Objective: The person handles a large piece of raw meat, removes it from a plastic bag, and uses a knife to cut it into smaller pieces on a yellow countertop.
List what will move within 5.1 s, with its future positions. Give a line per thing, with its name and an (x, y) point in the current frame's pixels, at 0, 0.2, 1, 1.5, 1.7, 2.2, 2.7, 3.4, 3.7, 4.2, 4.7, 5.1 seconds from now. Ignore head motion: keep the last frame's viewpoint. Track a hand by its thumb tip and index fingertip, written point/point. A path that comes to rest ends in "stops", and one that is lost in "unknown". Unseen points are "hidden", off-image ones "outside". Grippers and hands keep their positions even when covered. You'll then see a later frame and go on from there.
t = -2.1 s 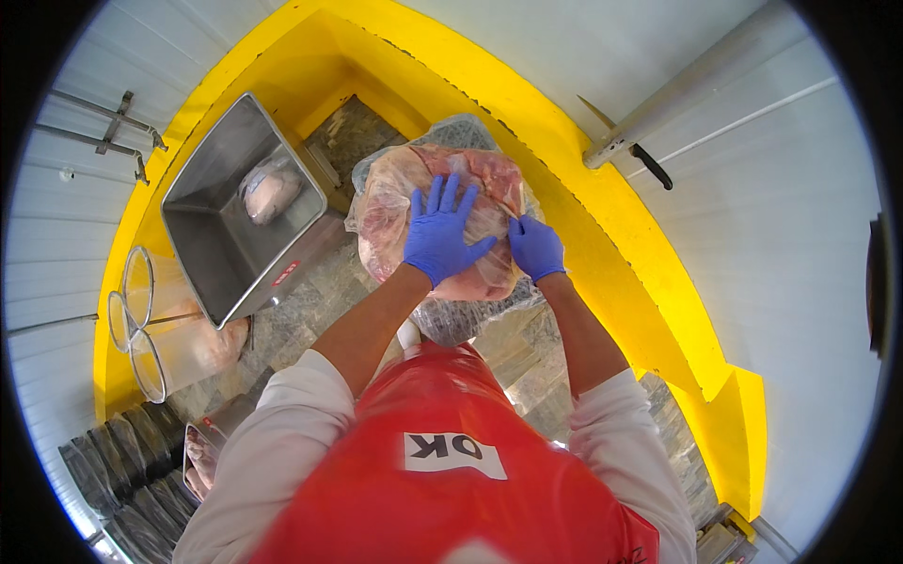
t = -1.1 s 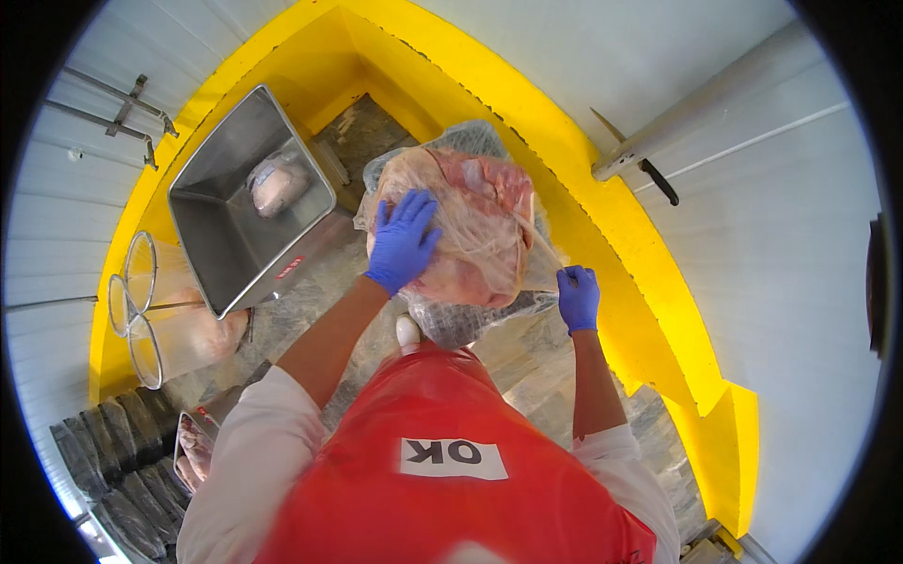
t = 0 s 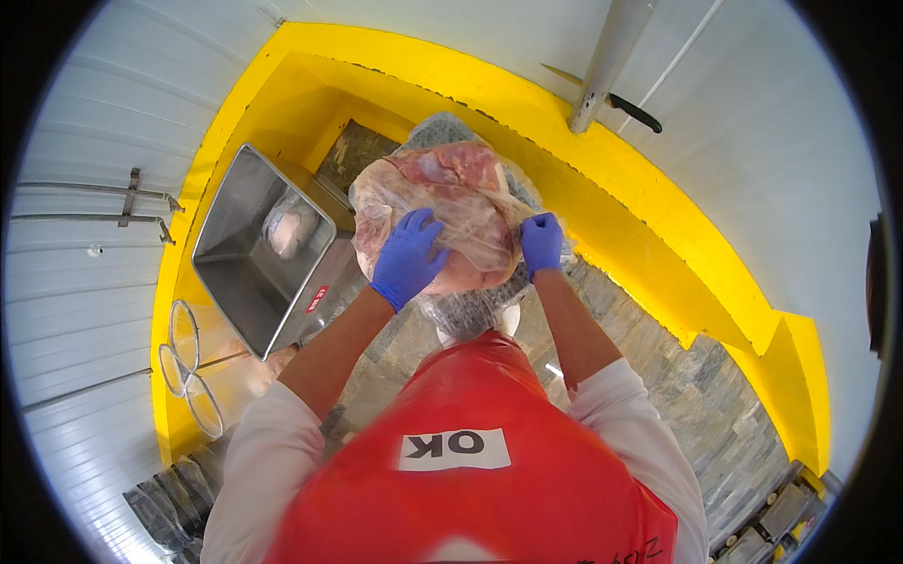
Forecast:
clear plastic bag: (440, 228) (441, 229) (433, 235) (440, 229) (440, 233) (437, 232) (436, 233) (435, 238) (433, 239) (426, 235) (430, 247) (449, 256)
left hand: (443, 250)/(440, 228) (442, 253)/(435, 225) (431, 256)/(425, 229) (468, 242)/(456, 232) (471, 235)/(460, 235) (465, 240)/(468, 242) (453, 239)/(459, 241) (471, 243)/(473, 245) (456, 248)/(466, 248) (488, 290)/(499, 278) unknown
right hand: (527, 220)/(528, 222) (526, 206)/(525, 211) (486, 251)/(486, 254) (476, 286)/(470, 274) (460, 317)/(445, 302) (509, 238)/(509, 229) (470, 282)/(468, 271) (463, 313)/(456, 303) (496, 272)/(496, 270) (483, 238)/(490, 245) (507, 248)/(506, 252) (552, 324)/(553, 325)

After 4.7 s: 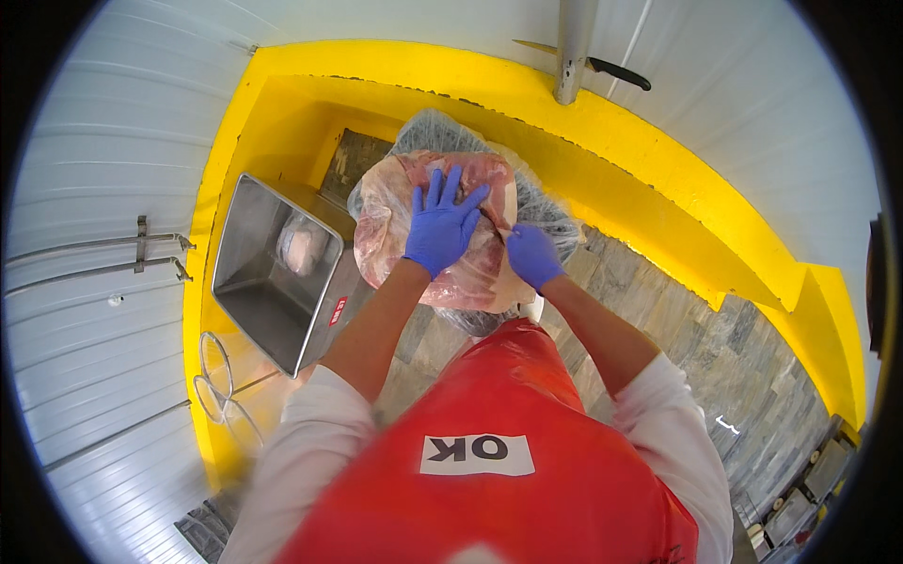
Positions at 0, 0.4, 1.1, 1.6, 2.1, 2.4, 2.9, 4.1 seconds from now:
clear plastic bag: (432, 247) (452, 253) (439, 244) (437, 244) (436, 248) (432, 245) (435, 240) (445, 237)
right hand: (509, 236)/(510, 239) (569, 305)/(571, 306) (506, 285)/(508, 262) (496, 252)/(495, 244) (500, 279)/(500, 280) (499, 293)/(501, 293) (520, 296)/(522, 293) (542, 289)/(550, 289)

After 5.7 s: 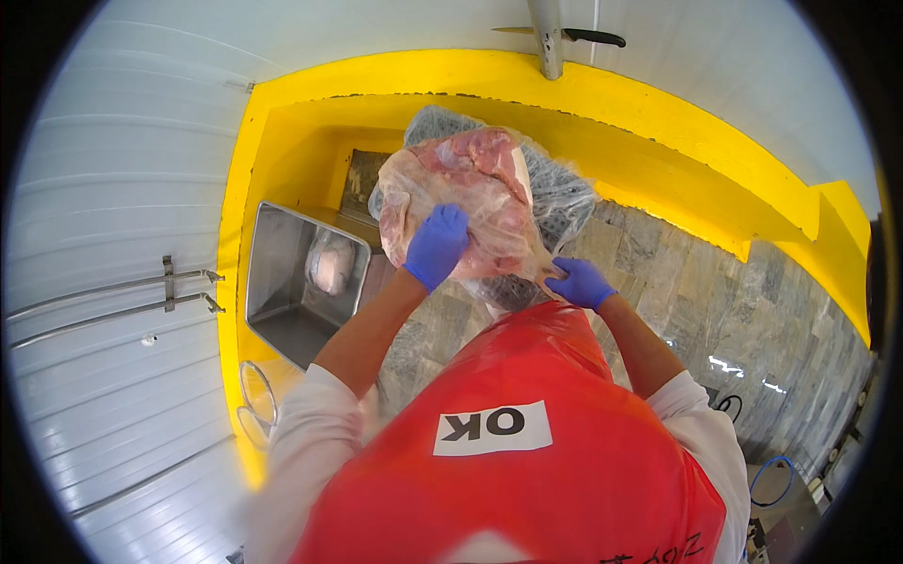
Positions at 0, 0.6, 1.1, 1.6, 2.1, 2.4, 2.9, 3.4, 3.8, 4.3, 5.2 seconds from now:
large piece of raw meat: (460, 204) (459, 209) (464, 212) (479, 206) (456, 220) (456, 219) (485, 203) (487, 222) (470, 220) (435, 228) (453, 219)
clear plastic bag: (457, 219) (460, 222) (462, 228) (475, 218) (467, 234) (438, 250) (451, 227) (436, 218) (416, 210) (412, 211) (436, 207)
left hand: (460, 232)/(459, 224) (393, 247)/(389, 244) (494, 266)/(512, 259) (498, 259)/(506, 247) (444, 292)/(452, 288) (354, 323)/(358, 315) (410, 234)/(381, 228) (357, 180)/(364, 174) (319, 159)/(326, 153) (310, 160)/(318, 151) (408, 161)/(420, 164)
right hand: (548, 282)/(551, 268) (550, 291)/(556, 279) (520, 302)/(525, 313) (545, 221)/(549, 198) (474, 210)/(452, 164) (475, 208)/(451, 162) (496, 159)/(513, 126) (511, 157)/(528, 137) (502, 160)/(518, 138) (402, 159)/(408, 149) (401, 126)/(397, 118)

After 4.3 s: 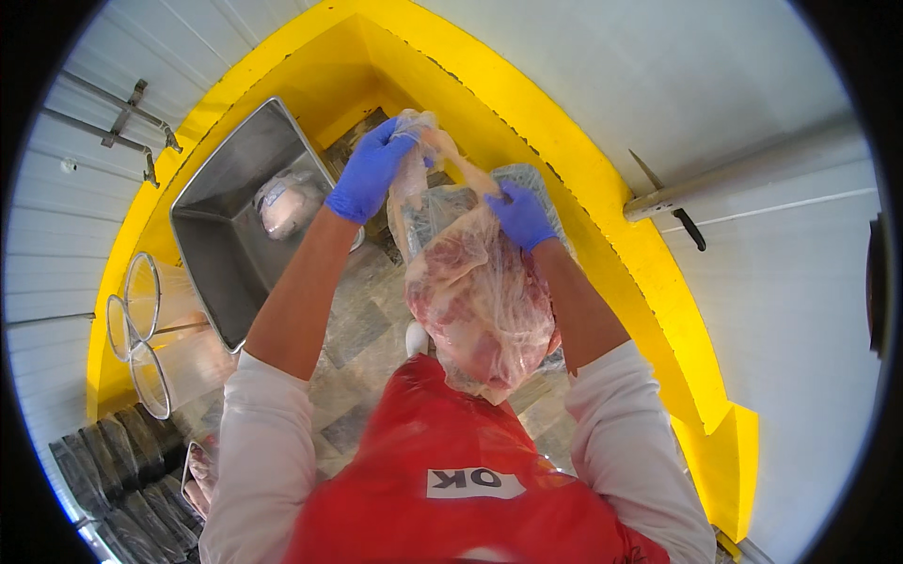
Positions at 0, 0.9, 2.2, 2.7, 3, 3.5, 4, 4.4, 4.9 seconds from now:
large piece of raw meat: (481, 302) (511, 313) (494, 299) stops
clear plastic bag: (468, 268) (503, 290) (478, 302) (483, 302) (479, 298) (473, 303) (479, 303) stops
black-handled knife: (672, 206) (672, 206) (672, 206) (672, 206) (672, 206) (654, 195) (674, 225) (684, 308) (568, 336)
left hand: (414, 134)/(427, 129) (506, 224)/(510, 231) (497, 233)/(487, 231) (483, 229)/(488, 232) (484, 235)/(481, 238) (465, 244)/(458, 238) (479, 237)/(464, 235) (486, 238)/(476, 239) (494, 236)/(485, 232)
right hand: (486, 203)/(492, 193) (537, 194)/(534, 178) (506, 282)/(538, 239) (513, 274)/(540, 238) (574, 265)/(586, 244) (682, 229)/(694, 239) (686, 247)/(695, 247) (688, 351)/(691, 347) (579, 381)/(589, 363)

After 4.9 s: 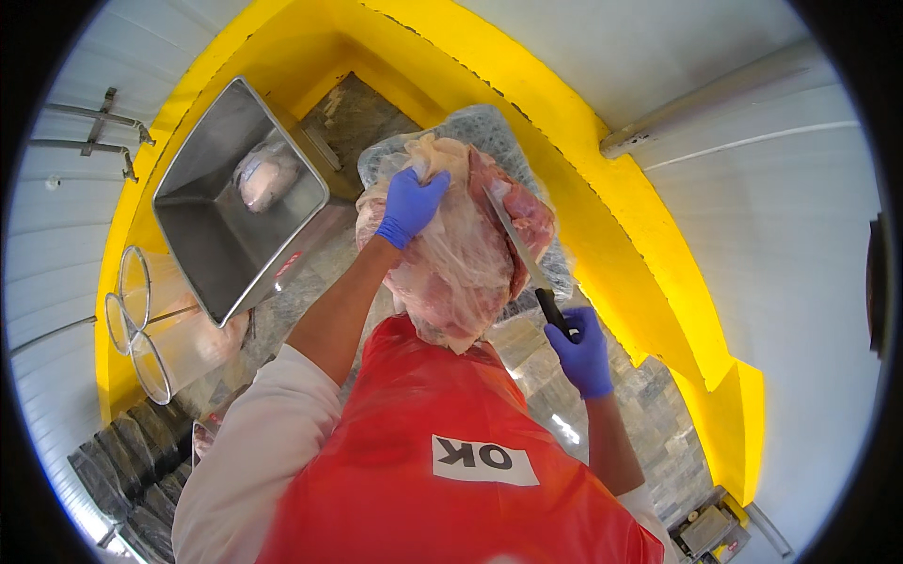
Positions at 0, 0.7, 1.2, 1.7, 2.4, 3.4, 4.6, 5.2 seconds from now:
black-handled knife: (538, 279) (536, 192) (534, 256) (572, 229) (525, 273) (571, 275) (530, 280) (532, 283)
left hand: (447, 175)/(441, 174) (456, 180)/(448, 185) (442, 178)/(443, 179) (446, 177)/(446, 181) (437, 173)/(437, 171) (419, 273)/(424, 249) (457, 163)/(461, 157) (388, 220)/(392, 215)
right hand: (552, 329)/(563, 309) (566, 216)/(556, 193) (544, 301)/(551, 267) (610, 267)/(595, 235) (527, 313)/(538, 283) (595, 322)/(590, 292) (535, 320)/(545, 291) (535, 322)/(544, 292)

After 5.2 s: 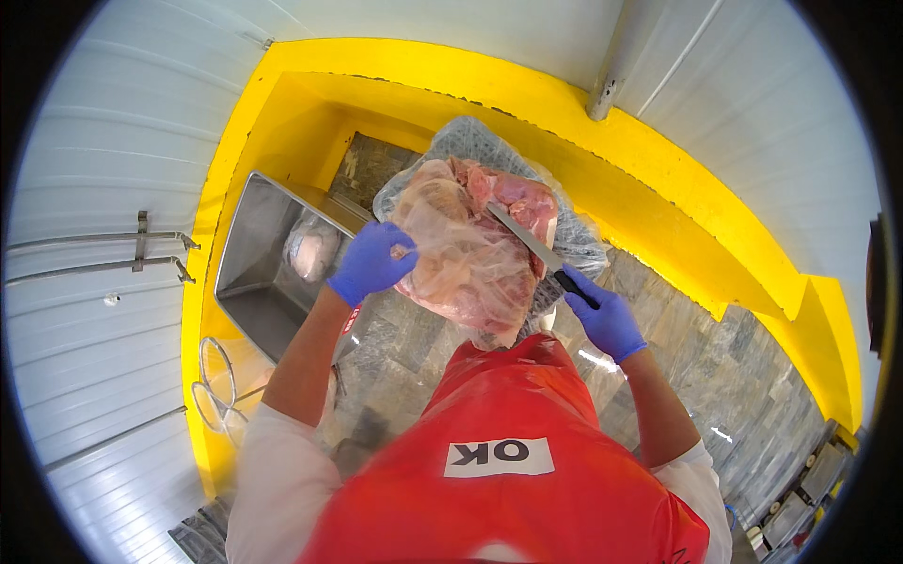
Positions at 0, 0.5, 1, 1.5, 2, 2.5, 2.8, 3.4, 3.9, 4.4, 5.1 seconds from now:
large piece of raw meat: (473, 248) (476, 247) (478, 250) (476, 246) (472, 247) (472, 245) (476, 241) (485, 243) (480, 239) (481, 240) (491, 238)
black-handled knife: (550, 262) (568, 279) (566, 281) (566, 281) (604, 311) (604, 326) (570, 329) (540, 356) (555, 342) (615, 249) (563, 340)
left hand: (406, 250)/(409, 245) (446, 217)/(449, 211) (456, 234)/(453, 218) (451, 265)/(451, 262) (505, 258)/(500, 236) (503, 259)/(501, 256) (501, 255)/(497, 254) (498, 259)/(505, 244) (498, 265)/(507, 253) (495, 264)/(500, 253) (490, 261)/(494, 251)
right hand: (567, 298)/(568, 267) (589, 320)/(590, 288) (583, 321)/(584, 289) (584, 320)/(585, 287) (624, 353)/(625, 318) (616, 362)/(619, 333) (572, 367)/(581, 341) (537, 401)/(551, 376) (555, 376)/(567, 354) (645, 257)/(641, 253) (569, 380)/(575, 354)

